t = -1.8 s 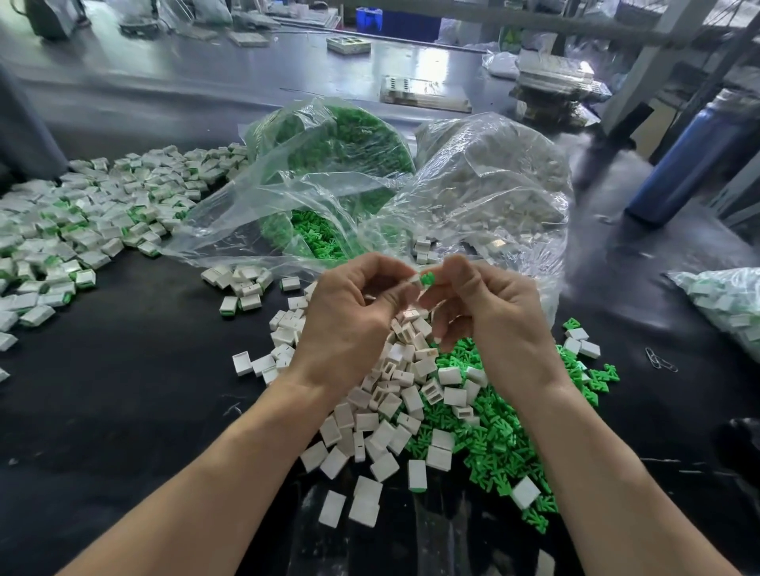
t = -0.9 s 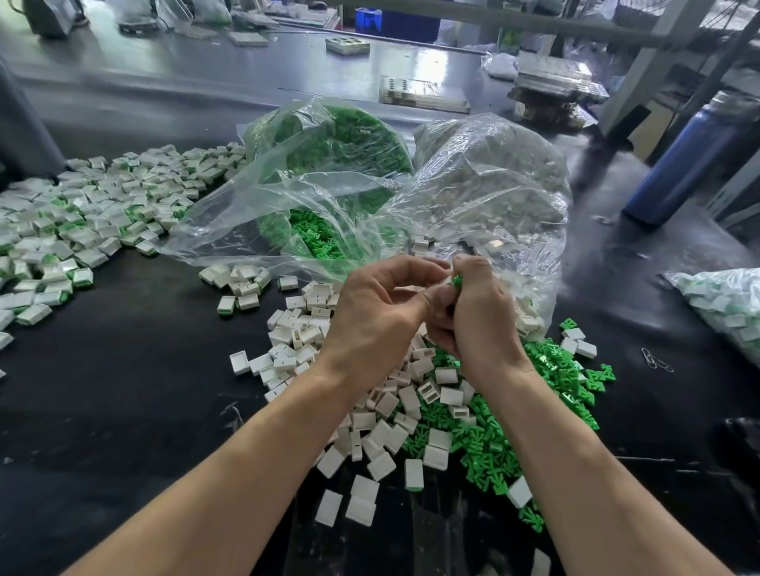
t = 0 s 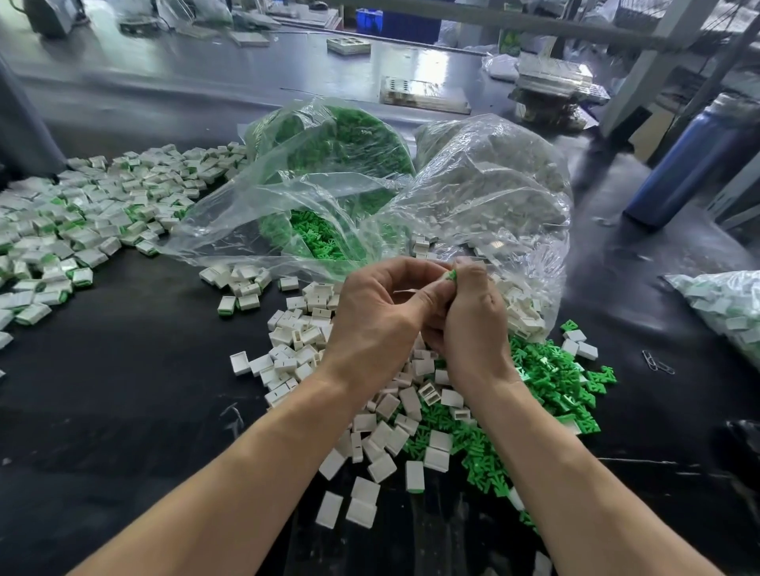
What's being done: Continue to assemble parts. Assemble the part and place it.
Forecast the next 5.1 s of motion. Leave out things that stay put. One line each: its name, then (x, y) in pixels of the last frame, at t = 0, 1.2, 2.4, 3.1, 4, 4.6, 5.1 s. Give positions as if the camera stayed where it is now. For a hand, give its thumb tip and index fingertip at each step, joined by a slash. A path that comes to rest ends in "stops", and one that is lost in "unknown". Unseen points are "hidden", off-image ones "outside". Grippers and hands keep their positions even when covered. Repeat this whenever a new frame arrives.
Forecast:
white plastic housing: (445, 278) hidden hidden hidden (270, 274) stops
green plastic clip: hidden hidden hidden hidden (447, 306) (435, 283) (446, 275)
left hand: (449, 286)/(451, 282) (300, 279)/(297, 276) (311, 288)/(323, 281) (320, 284)/(321, 281) (391, 291)/(386, 264) (398, 296)/(406, 266) (397, 294)/(405, 265)
right hand: (456, 262)/(411, 283) (461, 284)/(457, 321) (454, 305)/(465, 326) (453, 337)/(464, 331) (447, 305)/(455, 306) (439, 293)/(432, 272) (442, 288)/(432, 265)

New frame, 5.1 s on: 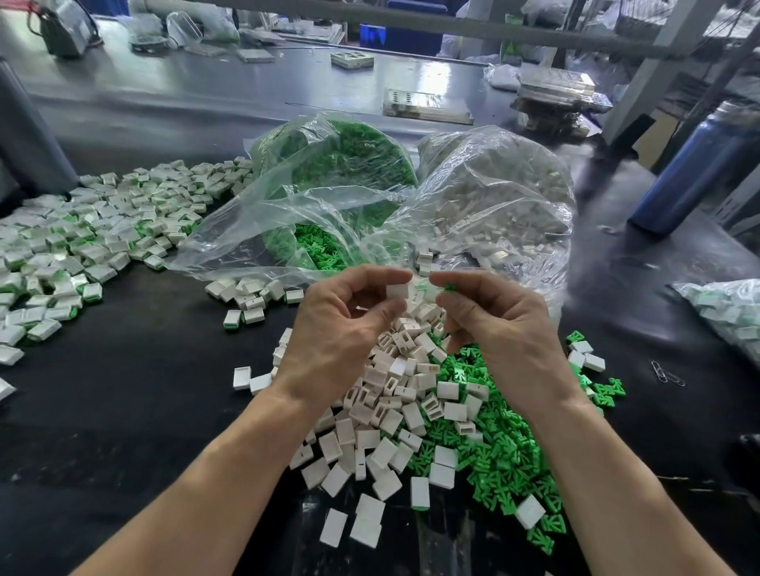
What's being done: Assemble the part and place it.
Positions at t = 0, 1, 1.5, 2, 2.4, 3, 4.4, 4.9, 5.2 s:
white plastic housing: (397, 291) (406, 297) (409, 298) (407, 299) (409, 304) (412, 301) (457, 304) (449, 304) (444, 301)
green plastic clip: (449, 289) (421, 294) (424, 289) (417, 296) (418, 304) (419, 297) (466, 300) (460, 298) (457, 298)
left hand: (400, 308)/(407, 279) (421, 313)/(420, 288) (420, 313)/(412, 301) (413, 307)/(415, 296) (407, 313)/(414, 300) (405, 309)/(414, 298) (464, 313)/(464, 304) (457, 314)/(459, 307) (451, 311)/(452, 304)
right hand: (445, 301)/(435, 278) (424, 308)/(425, 292) (427, 304)/(429, 284) (422, 311)/(423, 296) (424, 316)/(420, 298) (424, 306)/(423, 297) (476, 272)/(422, 279) (469, 278)/(417, 275) (467, 265)/(411, 288)

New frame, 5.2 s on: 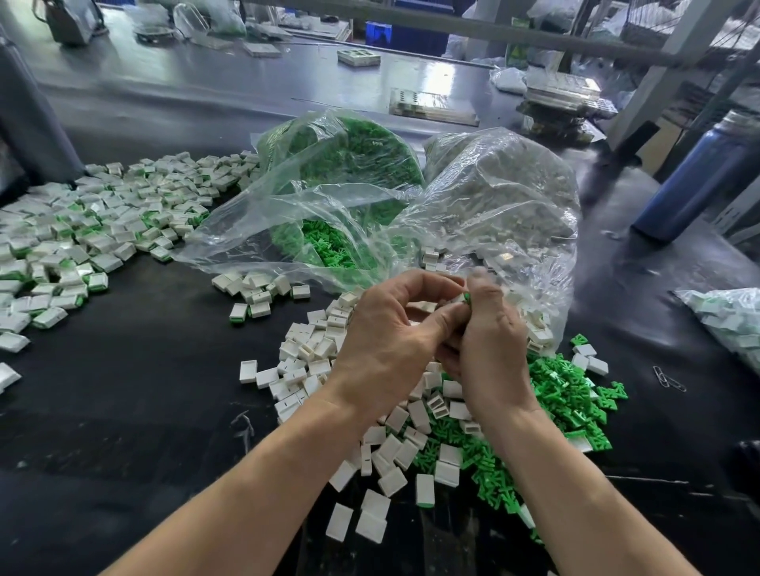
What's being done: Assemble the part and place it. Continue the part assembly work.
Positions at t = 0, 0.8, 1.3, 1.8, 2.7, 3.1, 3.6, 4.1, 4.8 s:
white plastic housing: (460, 299) hidden hidden hidden hidden (285, 306) stops
white plastic housing: hidden hidden hidden hidden (386, 270) (402, 280) (425, 295) (423, 296) (429, 297)
green plastic clip: hidden hidden hidden hidden hidden (465, 285) (439, 287) (431, 289) (436, 292)
left hand: (461, 310)/(461, 303) (297, 281)/(297, 278) (292, 278)/(288, 277) (359, 299)/(353, 298) (388, 282)/(385, 265) (403, 289)/(402, 276) (424, 308)/(423, 297) stops
right hand: (478, 265)/(422, 286) (469, 293)/(477, 330) (468, 306)/(484, 335) (473, 338)/(473, 333) (470, 297)/(471, 297) (466, 295)/(465, 277) (448, 294)/(447, 282) (435, 303)/(439, 289) (444, 296)/(439, 291)

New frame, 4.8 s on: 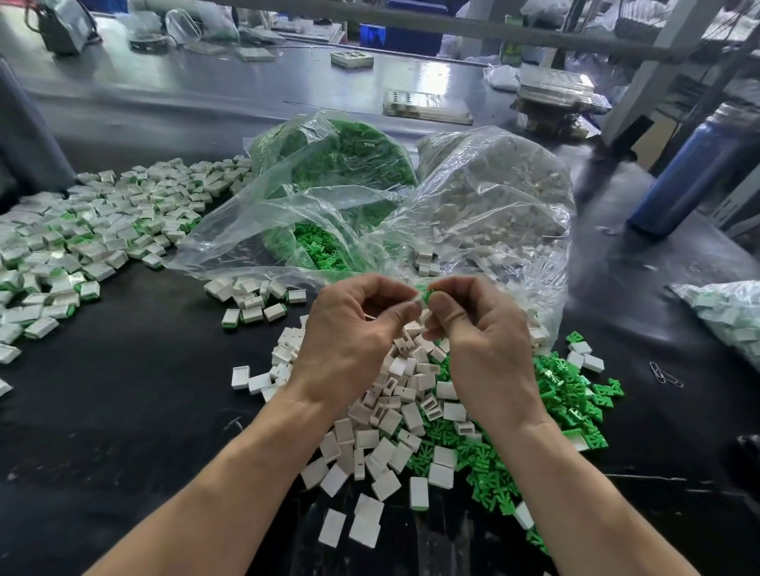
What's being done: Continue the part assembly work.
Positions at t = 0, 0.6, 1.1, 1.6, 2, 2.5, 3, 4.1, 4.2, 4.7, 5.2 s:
white plastic housing: (419, 298) (414, 294) (413, 300) (420, 300) (425, 300) (432, 300) (466, 308) (457, 301) stops
green plastic clip: (426, 293) (424, 289) (420, 298) (419, 307) (420, 312) (444, 297) (476, 304) (465, 299) stops
left hand: (418, 309)/(416, 299) (419, 302)/(415, 295) (411, 308)/(413, 298) (401, 311)/(417, 301) (399, 309)/(415, 306) (428, 305)/(431, 298) (464, 318)/(464, 308) (459, 312)/(459, 306) stops
right hand: (434, 297)/(429, 292) (430, 296)/(430, 287) (426, 307)/(425, 301) (426, 315)/(422, 312) (423, 319)/(420, 314) (464, 266)/(415, 317) (475, 272)/(439, 317) (472, 277)/(421, 277) (475, 276)/(421, 276) (468, 284)/(418, 280) (469, 286)/(421, 279)

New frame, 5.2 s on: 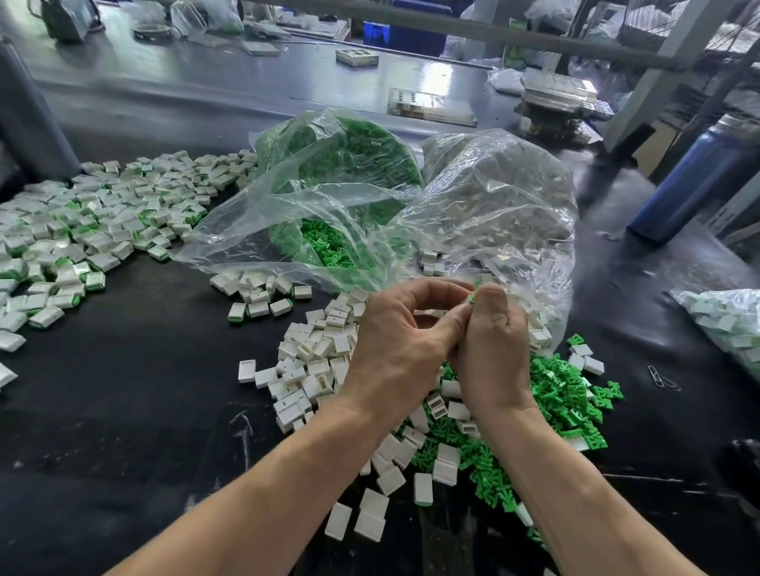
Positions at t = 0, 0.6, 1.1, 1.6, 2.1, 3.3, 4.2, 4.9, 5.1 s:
white plastic housing: (467, 302) (436, 289) (437, 303) (438, 308) (433, 306) (429, 315) (421, 331) (424, 306) (424, 297)
green plastic clip: (473, 297) (443, 285) (443, 302) (444, 307) (440, 305) (435, 313) (428, 333) (430, 304) (430, 296)
left hand: (469, 309)/(471, 305) (440, 297)/(437, 287) (432, 313)/(439, 300) (434, 315)/(439, 302) (428, 312)/(436, 303) (414, 319)/(432, 313) (421, 330)/(426, 327) (419, 304)/(422, 299) (423, 302)/(423, 293)
right hand: (479, 286)/(432, 278) (460, 281)/(452, 284) (448, 310)/(445, 305) (446, 312)/(448, 310) (441, 316)/(444, 307) (439, 327)/(439, 315) (425, 353)/(434, 334) (439, 317)/(438, 301) (434, 310)/(426, 305)

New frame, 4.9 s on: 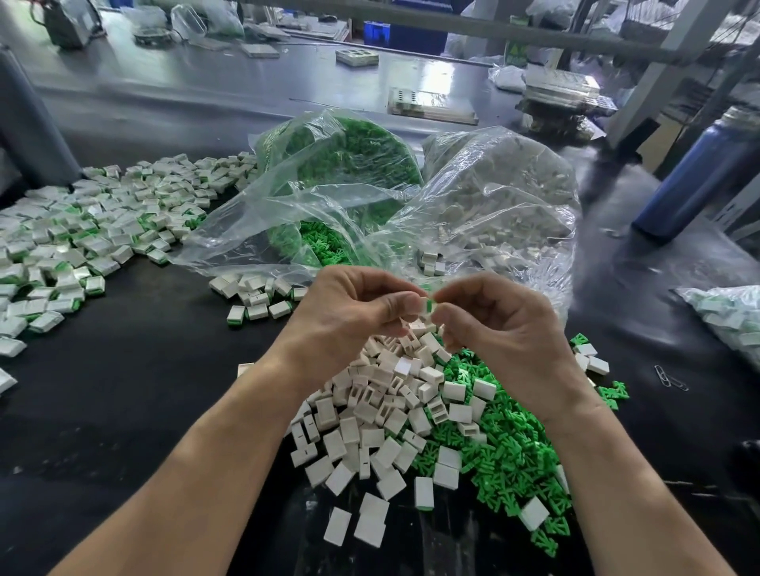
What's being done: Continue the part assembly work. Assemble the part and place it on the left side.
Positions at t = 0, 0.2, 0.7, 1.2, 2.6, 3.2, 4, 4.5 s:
white plastic housing: hidden hidden hidden hidden hidden (374, 276) (417, 295) (423, 300)
green plastic clip: hidden hidden hidden hidden hidden (476, 306) (432, 290) (433, 294)
left hand: (417, 305)/(421, 300) (422, 303)/(422, 293) (426, 302)/(429, 291) (357, 292)/(358, 289) (352, 287)/(348, 297) (362, 263)/(370, 274) (414, 306)/(420, 286) (420, 305)/(423, 290)
right hand: (439, 318)/(438, 302) (434, 311)/(425, 306) (434, 304)/(435, 306) (462, 299)/(458, 296) (457, 349)/(467, 348) (477, 304)/(480, 307) (447, 307)/(439, 290) (441, 308)/(438, 294)

